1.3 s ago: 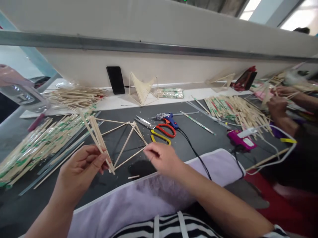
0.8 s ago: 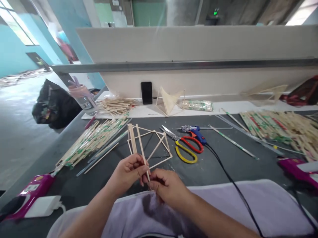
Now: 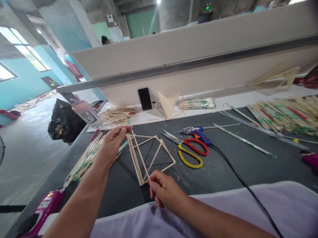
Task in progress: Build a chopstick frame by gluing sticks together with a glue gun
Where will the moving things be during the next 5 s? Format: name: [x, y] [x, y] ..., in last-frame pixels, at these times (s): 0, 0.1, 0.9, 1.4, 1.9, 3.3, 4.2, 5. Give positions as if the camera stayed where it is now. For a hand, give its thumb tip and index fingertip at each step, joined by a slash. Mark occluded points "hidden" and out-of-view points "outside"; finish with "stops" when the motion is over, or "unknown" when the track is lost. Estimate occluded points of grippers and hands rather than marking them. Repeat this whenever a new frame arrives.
left hand: [127, 130]/[130, 128] [128, 130]/[131, 129] [128, 132]/[131, 131] [131, 134]/[132, 133] [132, 134]/[133, 134] [131, 136]/[133, 135] [129, 135]/[131, 133] [129, 135]/[131, 133]
right hand: [150, 183]/[150, 186] [151, 184]/[150, 185] [151, 178]/[152, 181] [150, 180]/[150, 182] [150, 183]/[147, 179] [147, 184]/[147, 185] [146, 182]/[145, 186] [152, 183]/[150, 185]

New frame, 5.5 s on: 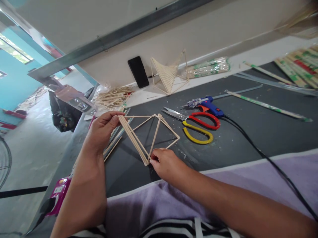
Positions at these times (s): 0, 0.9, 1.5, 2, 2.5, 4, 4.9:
single wooden chopstick: [137, 138] [135, 139] [141, 139] [140, 144] [125, 183] [143, 173] [164, 151]
red and yellow handled scissors: [191, 123] [191, 123] [191, 123] [191, 123] [191, 123] [197, 163] [200, 165]
left hand: [120, 117]/[124, 114] [120, 118]/[124, 116] [123, 130]/[122, 118] [169, 191]/[178, 202] [176, 183]/[176, 185] [169, 158]/[169, 160] [177, 149]/[175, 154]
right hand: [152, 161]/[152, 163] [150, 162]/[152, 164] [158, 167]/[159, 170] [178, 201]/[182, 193] [197, 144]/[195, 143] [217, 179]/[188, 152] [206, 175]/[190, 158]

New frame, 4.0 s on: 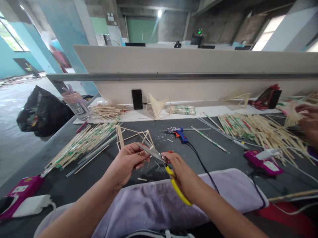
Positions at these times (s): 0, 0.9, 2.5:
single wooden chopstick: [134, 159] [147, 152] [153, 159]
red and yellow handled scissors: [166, 165] [168, 171] [172, 177]
left hand: [150, 151]/[150, 154] [155, 152]/[153, 156] [160, 159]/[157, 161]
right hand: [176, 178]/[161, 156] [171, 178]/[163, 165] [172, 181]/[165, 171]

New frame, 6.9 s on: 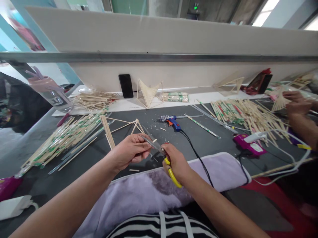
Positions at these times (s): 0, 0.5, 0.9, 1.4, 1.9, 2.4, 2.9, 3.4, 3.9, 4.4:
single wooden chopstick: [146, 146] [152, 138] [154, 134] [143, 138] [150, 133] [150, 136] [150, 138] [148, 138] [120, 150] [135, 152]
red and yellow handled scissors: [165, 157] [168, 151] [170, 148] [172, 143] [171, 149] [168, 158] [168, 161] [177, 150] [162, 137] [165, 135]
left hand: [153, 144]/[151, 146] [150, 142]/[149, 149] [151, 136]/[150, 142] [146, 139]/[145, 144] [150, 135]/[150, 139] [151, 138]/[151, 141] [149, 139]/[148, 145] [149, 138]/[148, 144] [149, 168]/[151, 173] [156, 183]/[154, 188]

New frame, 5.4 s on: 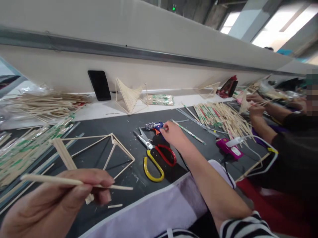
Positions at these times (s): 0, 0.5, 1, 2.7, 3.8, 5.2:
single wooden chopstick: [103, 177] [96, 167] [58, 134] [71, 131] [113, 174] [113, 173]
blue glue gun: [157, 128] [159, 124] [172, 123] [159, 149] [176, 136] [169, 133]
right hand: [162, 130]/[163, 129] [162, 128]/[161, 129] [164, 137]/[159, 133] [154, 164]/[153, 165] [168, 147]/[163, 133] [164, 141]/[161, 135]

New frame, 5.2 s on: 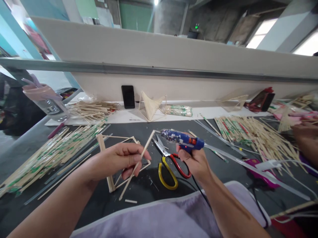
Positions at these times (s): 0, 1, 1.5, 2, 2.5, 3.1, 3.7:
single wooden chopstick: [137, 165] [96, 126] [97, 125] [98, 160] [97, 159] [101, 158] [103, 158]
blue glue gun: [185, 141] [167, 146] stops
left hand: [144, 156]/[148, 161] [98, 121]/[107, 118] [96, 121]/[106, 118] [102, 158]/[105, 157] [104, 161]/[105, 162] [107, 161]/[109, 162] [109, 162]/[110, 163]

